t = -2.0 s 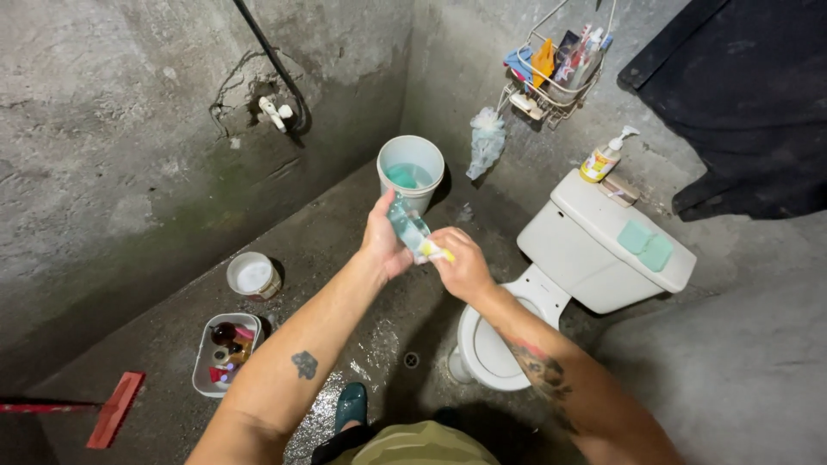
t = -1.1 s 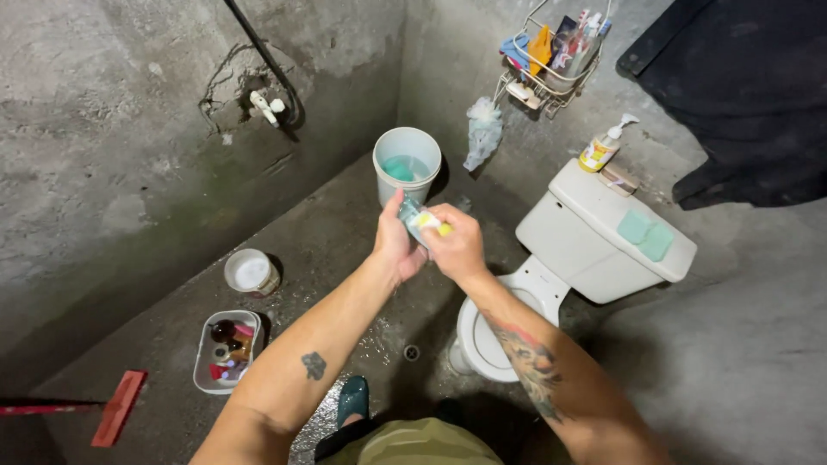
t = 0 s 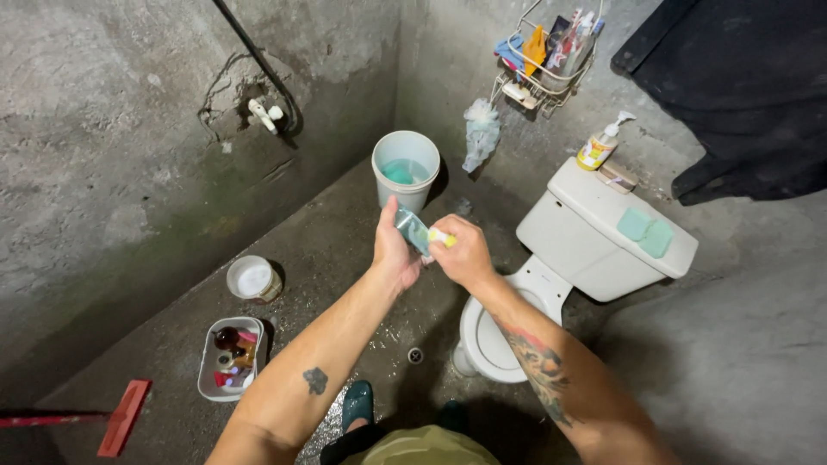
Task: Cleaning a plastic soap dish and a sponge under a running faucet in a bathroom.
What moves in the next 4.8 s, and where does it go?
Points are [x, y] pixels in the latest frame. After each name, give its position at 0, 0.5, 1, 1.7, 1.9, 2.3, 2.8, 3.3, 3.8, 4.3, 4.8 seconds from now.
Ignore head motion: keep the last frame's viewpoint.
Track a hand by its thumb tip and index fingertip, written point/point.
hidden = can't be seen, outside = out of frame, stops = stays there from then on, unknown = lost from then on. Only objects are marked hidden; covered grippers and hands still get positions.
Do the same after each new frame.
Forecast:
translucent teal soap dish: [412, 231] [412, 227] [413, 224] [423, 224] [434, 229] [436, 234] [416, 232] [424, 246] [424, 250] [423, 244] [429, 247]
yellow and green sponge: [439, 238] [443, 244] [458, 239] [458, 233] [471, 230] [471, 230] [479, 242] [448, 239] [451, 237] [444, 244] [460, 227]
left hand: [390, 197]/[420, 204] [387, 195]/[419, 207] [377, 192]/[420, 203] [386, 209]/[415, 205] [399, 219]/[421, 208] [445, 266]/[436, 232] [411, 256]/[418, 235] [422, 268]/[434, 248] stops
right hand: [434, 236]/[434, 227] [439, 245]/[442, 237] [456, 233]/[460, 228] [457, 224]/[459, 225] [472, 216]/[473, 215] [471, 219]/[474, 216] [499, 232]/[469, 225] [445, 248]/[442, 235] stops

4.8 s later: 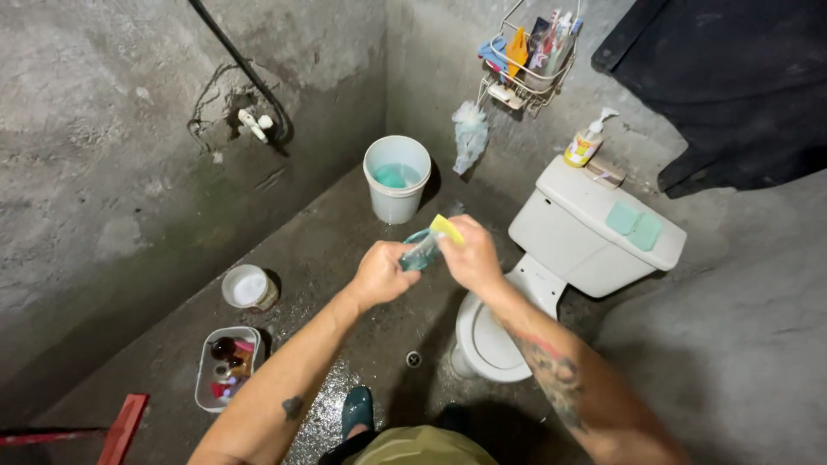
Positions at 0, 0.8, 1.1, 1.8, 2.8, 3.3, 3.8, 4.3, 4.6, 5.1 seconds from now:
yellow and green sponge: [447, 230] [469, 228] [477, 248] [449, 237] [443, 230] [440, 233] [485, 213] [437, 244] [455, 232] [455, 236]
left hand: [414, 273]/[423, 257] [412, 273]/[423, 251] [410, 274]/[428, 246] [415, 278]/[433, 252] [415, 272]/[426, 248] [414, 273]/[422, 252] [411, 263]/[422, 236] [424, 266]/[427, 249] [428, 265]/[429, 238] [425, 270]/[436, 250]
right hand: [435, 245]/[433, 234] [467, 224]/[462, 222] [484, 247]/[479, 233] [443, 254]/[441, 237] [437, 250]/[431, 237] [437, 241]/[431, 231] [482, 209]/[477, 203] [429, 259]/[430, 239] [434, 246]/[441, 229] [445, 241]/[447, 221]

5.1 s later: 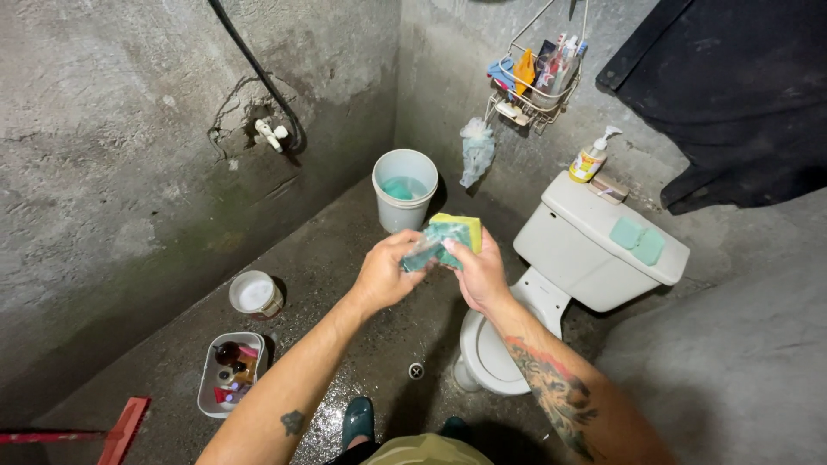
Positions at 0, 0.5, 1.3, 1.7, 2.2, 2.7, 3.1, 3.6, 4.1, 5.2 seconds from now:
translucent teal soap dish: [424, 248] [419, 257] [413, 258] [409, 252] [415, 251] [417, 252] [416, 252] [425, 250] [422, 241] [390, 256]
yellow and green sponge: [457, 238] [438, 242] [433, 249] [433, 250] [443, 248] [441, 243] [438, 247] [461, 243] [465, 247] [453, 256]
left hand: [427, 271]/[438, 251] [419, 274]/[429, 255] [410, 273]/[427, 255] [405, 266]/[422, 257] [406, 271]/[416, 262] [406, 274]/[418, 261] [410, 273]/[420, 258] [412, 273]/[427, 263] [416, 276]/[398, 212] [364, 235]/[386, 210]
right hand: [448, 242]/[449, 223] [434, 259]/[434, 246] [441, 258]/[434, 246] [441, 260]/[438, 241] [443, 257]/[438, 239] [436, 261]/[435, 247] [432, 267]/[430, 252] [459, 236]/[451, 229] [455, 254]/[452, 234] [450, 256]/[444, 245]

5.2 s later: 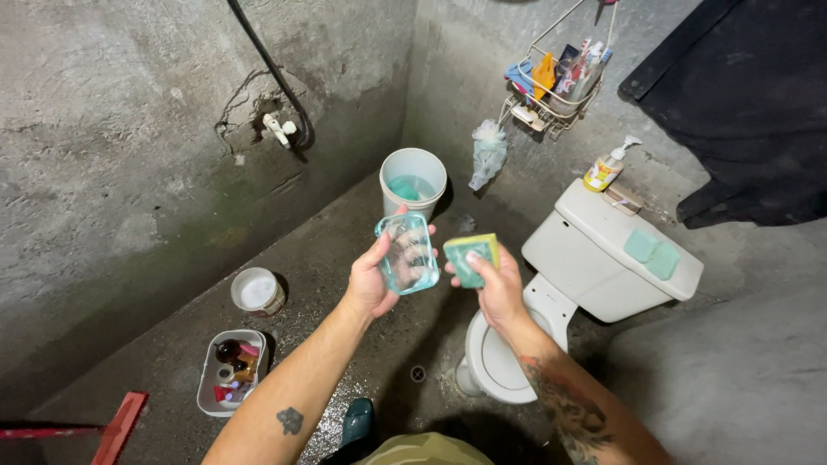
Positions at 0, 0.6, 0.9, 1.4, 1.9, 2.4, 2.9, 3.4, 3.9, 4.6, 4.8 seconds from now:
translucent teal soap dish: [407, 253] [356, 236] [338, 234] [339, 198] [366, 131] [365, 86] [385, 92] [375, 95] [364, 104] [370, 109] [367, 102]
yellow and green sponge: [470, 257] [393, 273] [364, 231] [354, 173] [370, 104] [396, 71] [411, 70] [408, 83] [372, 91] [385, 79] [405, 67]
left hand: [383, 231]/[405, 205] [330, 208]/[364, 192] [302, 197]/[349, 188] [324, 167]/[349, 155] [343, 101]/[369, 97] [342, 57]/[364, 57] [379, 87]/[366, 56] [378, 88]/[373, 78] [380, 103]/[371, 88] [377, 112]/[370, 94] [372, 102]/[366, 84]
right hand: [467, 256]/[461, 245] [395, 279]/[386, 261] [360, 244]/[360, 221] [346, 183]/[346, 172] [372, 108]/[371, 99] [392, 67]/[390, 62] [401, 71]/[395, 66] [401, 83]/[400, 74] [381, 86]/[374, 74] [389, 88]/[382, 79] [400, 70]/[403, 67]

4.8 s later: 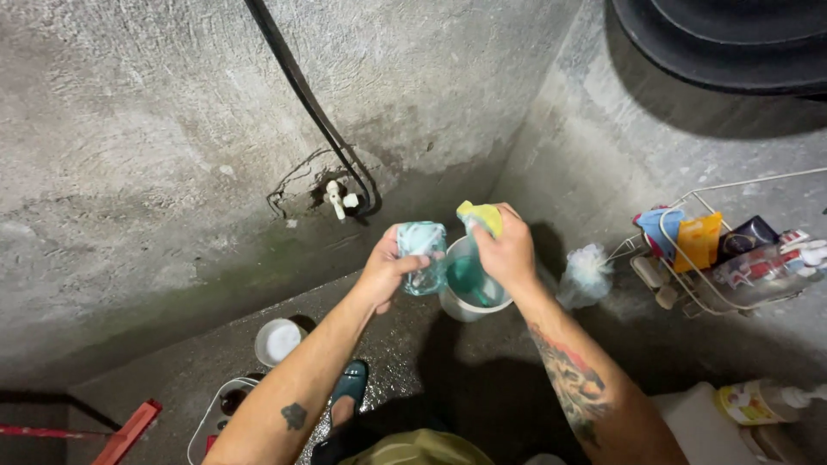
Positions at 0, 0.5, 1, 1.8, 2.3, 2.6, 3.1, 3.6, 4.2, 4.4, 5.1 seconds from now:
translucent teal soap dish: [421, 257] [422, 248] [420, 260] [409, 272] [404, 277] [403, 282] [399, 280] [395, 273] [394, 277] [401, 288] [402, 276]
yellow and green sponge: [479, 218] [435, 273] [460, 266] [438, 275] [434, 265] [431, 269] [427, 270] [443, 263] [437, 267] [434, 264] [419, 266]
left hand: [426, 261]/[425, 232] [422, 240]/[419, 230] [408, 246]/[413, 231] [406, 260]/[403, 234] [407, 279]/[389, 275] [405, 289]/[391, 278] [399, 284]/[384, 273] [381, 276]/[375, 259] [380, 286]/[381, 272] [397, 302]/[402, 287] [401, 295]/[397, 293]
right hand: [472, 222]/[477, 215] [442, 281]/[439, 269] [458, 263]/[451, 249] [421, 293]/[423, 271] [429, 272]/[427, 252] [425, 274]/[420, 262] [422, 272]/[419, 262] [436, 270]/[429, 259] [423, 291]/[423, 263] [425, 287]/[419, 264] [419, 269]/[418, 259]

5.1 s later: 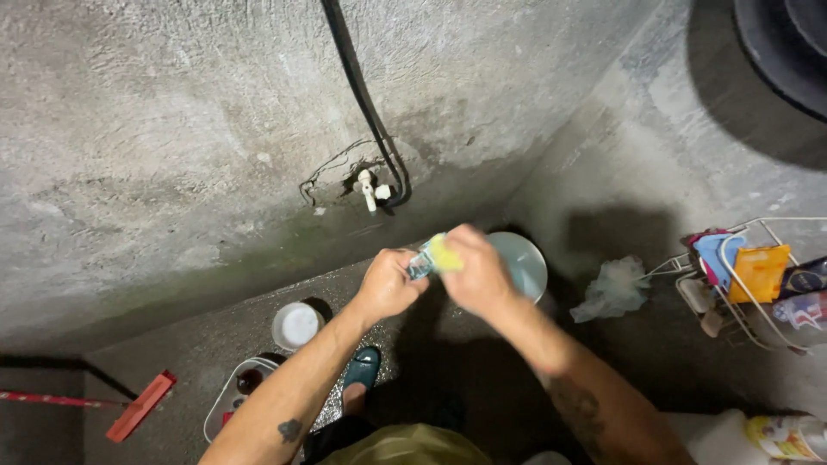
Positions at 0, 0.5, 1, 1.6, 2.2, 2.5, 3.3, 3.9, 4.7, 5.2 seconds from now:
translucent teal soap dish: [424, 261] [433, 255] [435, 258] [431, 252] [417, 260] [405, 277] [408, 257] [426, 252] [422, 256] [418, 253]
yellow and green sponge: [445, 253] [472, 231] [467, 242] [453, 265] [488, 280] [478, 296] [421, 232] [453, 266] [437, 269] [444, 256]
white plastic faucet handle: [382, 192] [382, 192] [382, 192] [382, 192] [382, 192] [382, 192] [427, 210] stops
left hand: [421, 281]/[417, 279] [423, 281]/[435, 269] [427, 282]/[444, 260] [425, 284]/[432, 273] [411, 281]/[414, 277] [407, 287]/[407, 280] [411, 257]/[407, 255] [421, 251]/[418, 243] [426, 245]/[426, 246] [415, 241]/[422, 243]
right hand: [445, 256]/[444, 247] [473, 236]/[472, 226] [463, 256]/[457, 242] [453, 264]/[447, 250] [488, 277]/[482, 267] [485, 295]/[484, 281] [415, 227]/[418, 226] [454, 263]/[453, 260] [429, 272]/[431, 262] [440, 258]/[437, 253]

